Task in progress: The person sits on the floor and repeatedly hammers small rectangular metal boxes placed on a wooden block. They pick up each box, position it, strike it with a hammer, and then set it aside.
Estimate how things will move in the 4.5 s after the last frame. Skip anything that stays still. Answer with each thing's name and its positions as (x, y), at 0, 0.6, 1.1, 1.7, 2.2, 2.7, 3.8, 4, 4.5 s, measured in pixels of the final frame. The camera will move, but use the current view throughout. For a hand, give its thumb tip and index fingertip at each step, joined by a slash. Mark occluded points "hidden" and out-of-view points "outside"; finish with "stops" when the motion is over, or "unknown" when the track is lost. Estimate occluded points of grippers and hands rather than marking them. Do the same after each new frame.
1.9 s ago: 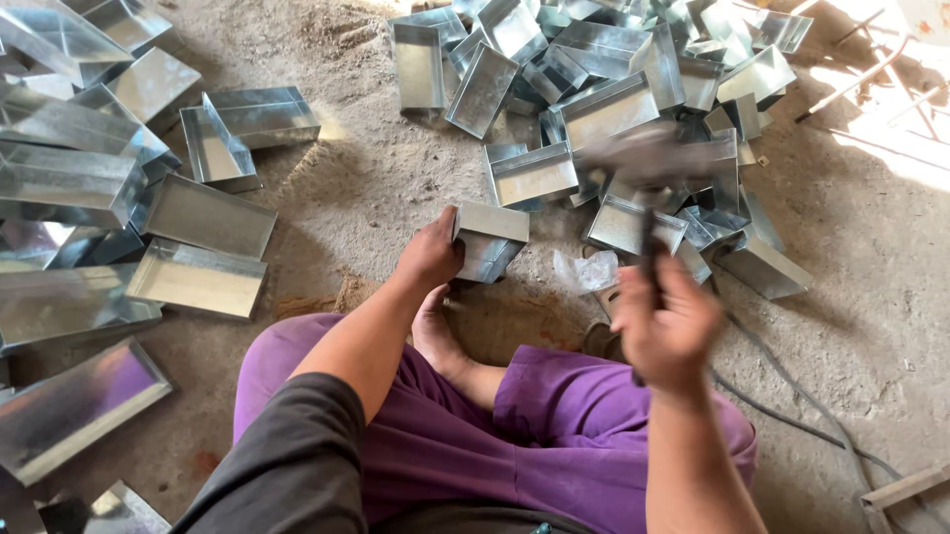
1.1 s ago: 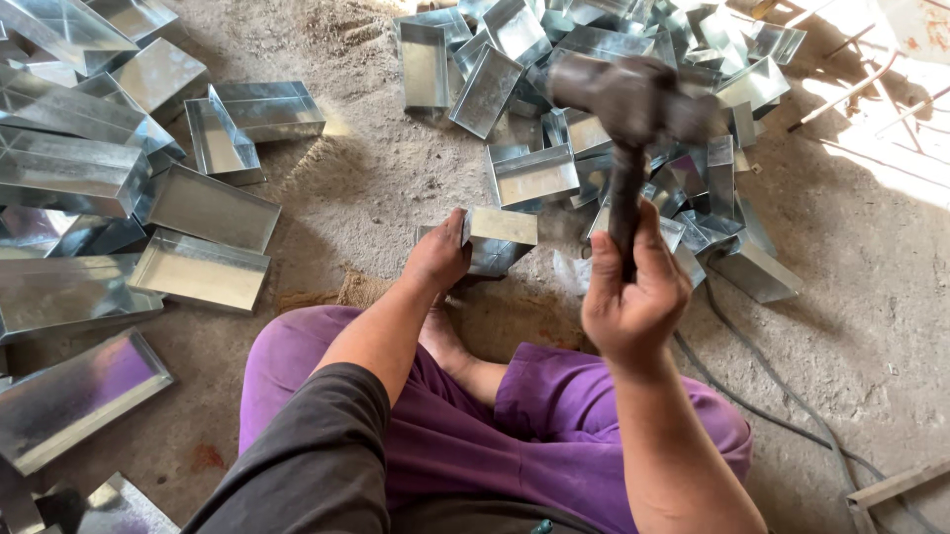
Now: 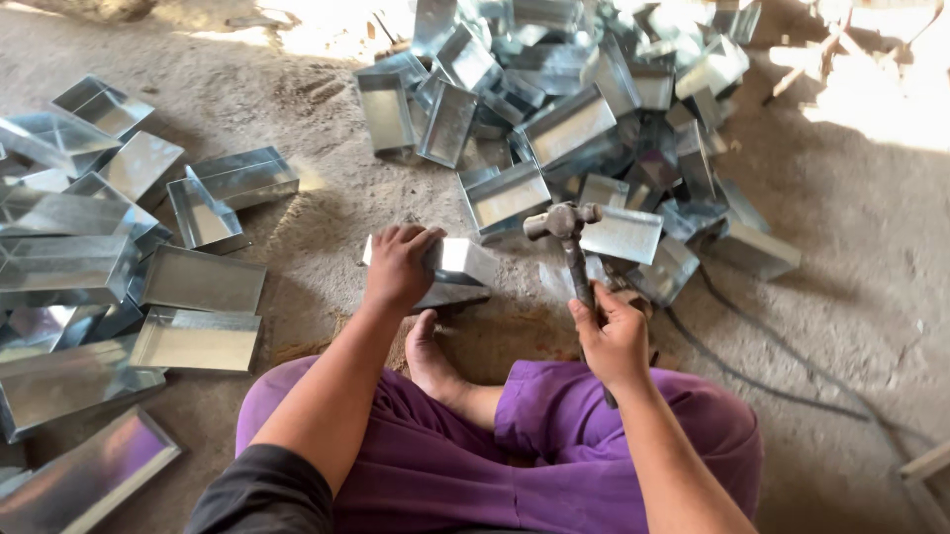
ball-peen hammer: (576, 267) (516, 269) (508, 281) (545, 264) (604, 240) (528, 257) (496, 214) (575, 218) (513, 260)
rectangular sheet-metal box: (430, 264) (412, 275) (414, 261) (411, 270) (409, 265) (408, 264) (457, 262) (420, 257) (409, 267)
left hand: (432, 252)/(440, 237) (431, 252)/(442, 240) (432, 261)/(419, 226) (385, 274)/(376, 223) (414, 256)/(425, 249) (413, 254)/(424, 250) (426, 253)/(430, 233) (427, 256)/(439, 241) (421, 258)/(430, 249)
right hand: (569, 297)/(576, 278) (525, 297)/(533, 278) (519, 311)/(521, 293) (542, 296)/(544, 285) (584, 285)/(592, 260) (532, 292)/(540, 278) (505, 260)/(515, 228) (566, 268)/(571, 244) (520, 293)/(533, 269)

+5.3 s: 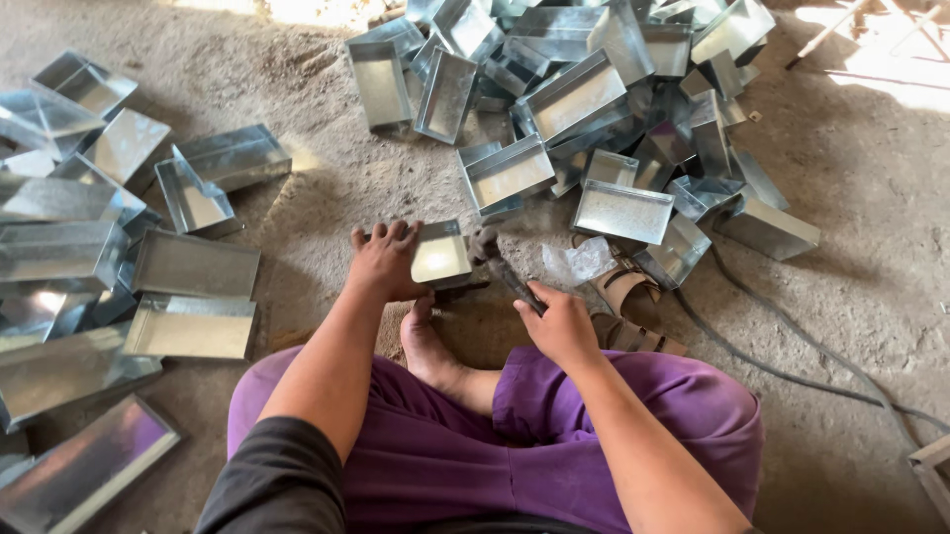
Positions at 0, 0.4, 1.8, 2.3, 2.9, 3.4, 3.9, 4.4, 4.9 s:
ball-peen hammer: (505, 274) (785, 265) (547, 370) (494, 313) (494, 306) (493, 283) (491, 279) (507, 281) (596, 259)
rectangular sheet-metal box: (419, 255) (398, 283) (566, 321) (727, 7) hidden hidden hidden hidden (706, 70)
rectangular sheet-metal box: (86, 466) (86, 466) (86, 466) (86, 466) (86, 466) (85, 452) (93, 434) (390, 253) (417, 257)
left hand: (429, 300)/(416, 218) (419, 273)/(388, 249) (545, 403)/(607, 288) (731, 112)/outside (234, 435)/(191, 426) (190, 439)/(170, 415) (133, 427)/(95, 370) (403, 290)/(369, 204) (427, 299)/(417, 216)
right hand: (515, 301)/(521, 285) (680, 306)/(702, 271) (471, 322)/(477, 293) (495, 346)/(502, 293) (490, 340)/(492, 279) (493, 322)/(500, 261) (489, 316)/(504, 257) (503, 299)/(508, 297) (569, 302)/(582, 273)

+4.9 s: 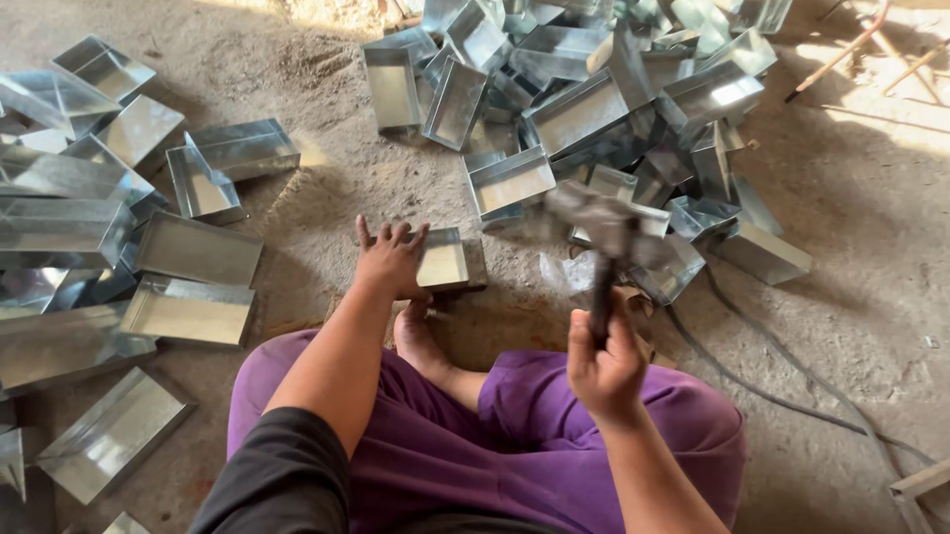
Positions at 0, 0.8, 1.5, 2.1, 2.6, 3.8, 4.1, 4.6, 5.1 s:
ball-peen hammer: (604, 271) (658, 284) (530, 273) (658, 228) (569, 233) (463, 231) (489, 217) (591, 244) (521, 273)
rectangular sheet-metal box: (423, 260) (412, 279) (438, 271) (450, 246) (442, 246) (463, 248) (468, 251) (421, 260) (422, 265)
left hand: (427, 303)/(422, 220) (420, 262)/(383, 246) (439, 267)/(413, 227) (426, 233)/(434, 207) (424, 233)/(435, 209) (441, 255)/(436, 225) (444, 254)/(438, 229) (437, 251)/(450, 241) (431, 243)/(437, 234)
right hand: (574, 313)/(589, 285) (588, 312)/(593, 300) (528, 313)/(533, 310) (631, 306)/(640, 275) (564, 292)/(567, 270) (497, 260)/(505, 224) (496, 267)/(505, 244) (573, 299)/(577, 284) (531, 310)/(539, 303)

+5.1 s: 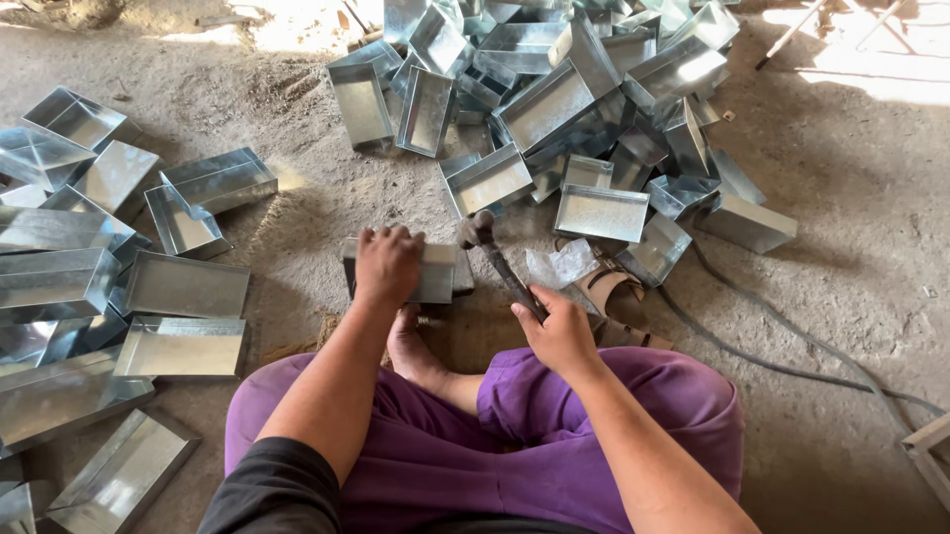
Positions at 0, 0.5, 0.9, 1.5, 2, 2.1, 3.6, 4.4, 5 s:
ball-peen hammer: (502, 267) (490, 284) (515, 262) (543, 251) (522, 252) (488, 263) (518, 253) (556, 253) (548, 248)
rectangular sheet-metal box: (401, 271) (405, 258) (409, 262) (391, 248) (399, 261) (396, 261) (407, 255) (406, 265) (387, 277)
left hand: (411, 248)/(416, 238) (405, 255)/(400, 221) (421, 277)/(402, 222) (400, 235)/(404, 224) (416, 246)/(421, 244) (414, 248)/(418, 244) (419, 250)/(430, 242) (413, 308)/(406, 226) (399, 282)/(367, 224)
right hand: (515, 303)/(523, 295) (509, 314)/(515, 294) (523, 301)/(529, 295) (543, 293)/(542, 285) (520, 287)/(520, 273) (511, 295)/(516, 278) (523, 293)/(526, 281) (543, 300)/(545, 281) (548, 293)/(548, 277)

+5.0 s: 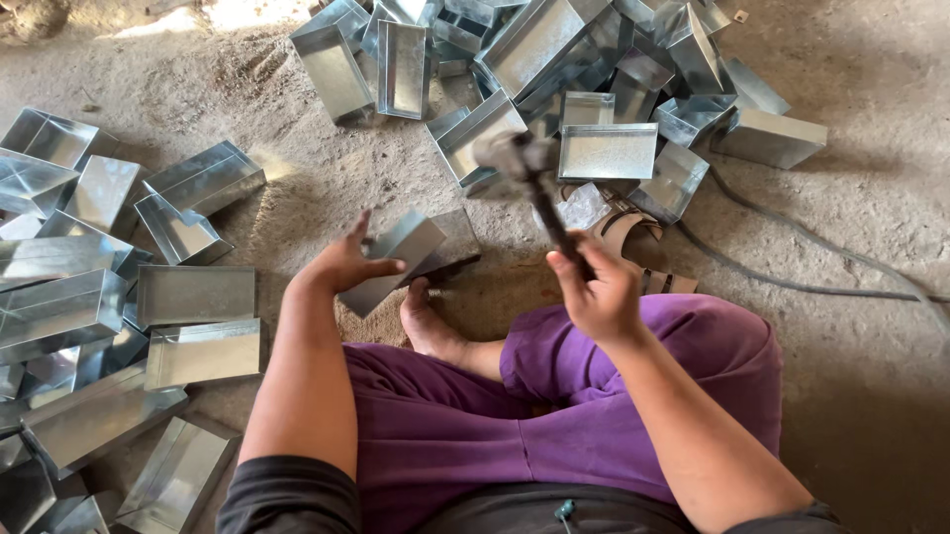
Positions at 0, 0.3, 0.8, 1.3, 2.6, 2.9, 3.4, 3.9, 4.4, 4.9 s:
ball-peen hammer: (545, 208) (671, 194) (483, 237) (488, 262) (490, 269) (495, 264) (496, 229) (504, 250) (500, 206) (468, 233)
rectangular sheet-metal box: (392, 263) (391, 271) (388, 268) (395, 221) outside stops
rectangular sheet-metal box: (175, 478) (175, 478) (175, 478) (175, 478) (175, 478) (175, 478) (151, 472) (229, 317) (365, 238) (360, 227)
left hand: (402, 266)/(360, 212) (390, 251)/(356, 247) (395, 254)/(358, 236) (419, 272)/(395, 220) (451, 206)/(437, 162) (299, 371)/(292, 359) (215, 453)/(209, 446) (258, 329)/(263, 312) (409, 266)/(401, 235) (405, 265)/(371, 187)
right hand: (552, 256)/(550, 239) (591, 264)/(593, 237) (509, 273)/(515, 259) (502, 304)/(511, 284) (499, 309)/(507, 273) (497, 298)/(501, 268) (494, 258)/(501, 221) (503, 265)/(502, 269) (515, 250)/(516, 235) (492, 261)/(491, 235)

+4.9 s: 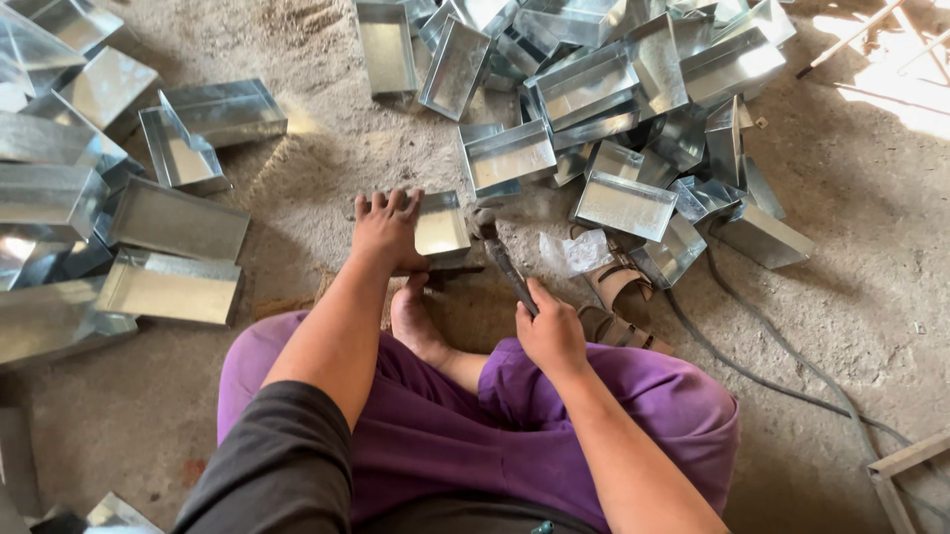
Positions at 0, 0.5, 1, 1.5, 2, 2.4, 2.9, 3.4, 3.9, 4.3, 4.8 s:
ball-peen hammer: (506, 263) (513, 257) (520, 268) (624, 210) (582, 211) (793, 209) (514, 172) (660, 219) (530, 237) (535, 243) (553, 238)
rectangular sheet-metal box: (416, 227) (421, 226) (428, 237) (427, 224) (471, 227) (463, 234) (468, 226) (426, 236) (433, 231) (439, 241) (442, 231)
left hand: (427, 271)/(418, 183) (430, 270)/(419, 183) (419, 209)/(432, 201) (434, 210)/(441, 208) (435, 218)/(440, 202) (441, 220)/(441, 197) (447, 214)/(444, 188) (440, 226)/(453, 221) (437, 219)/(448, 215) (429, 212)/(427, 198) (448, 279)/(425, 184)
right hand: (521, 297)/(528, 272) (525, 298)/(535, 274) (528, 311)/(534, 293) (586, 271)/(594, 246) (580, 265)/(578, 261) (686, 244)/(687, 198) (524, 238)/(528, 216) (616, 287)/(618, 266) (536, 279)/(542, 270) (541, 283)/(545, 281) (556, 282)/(561, 272)

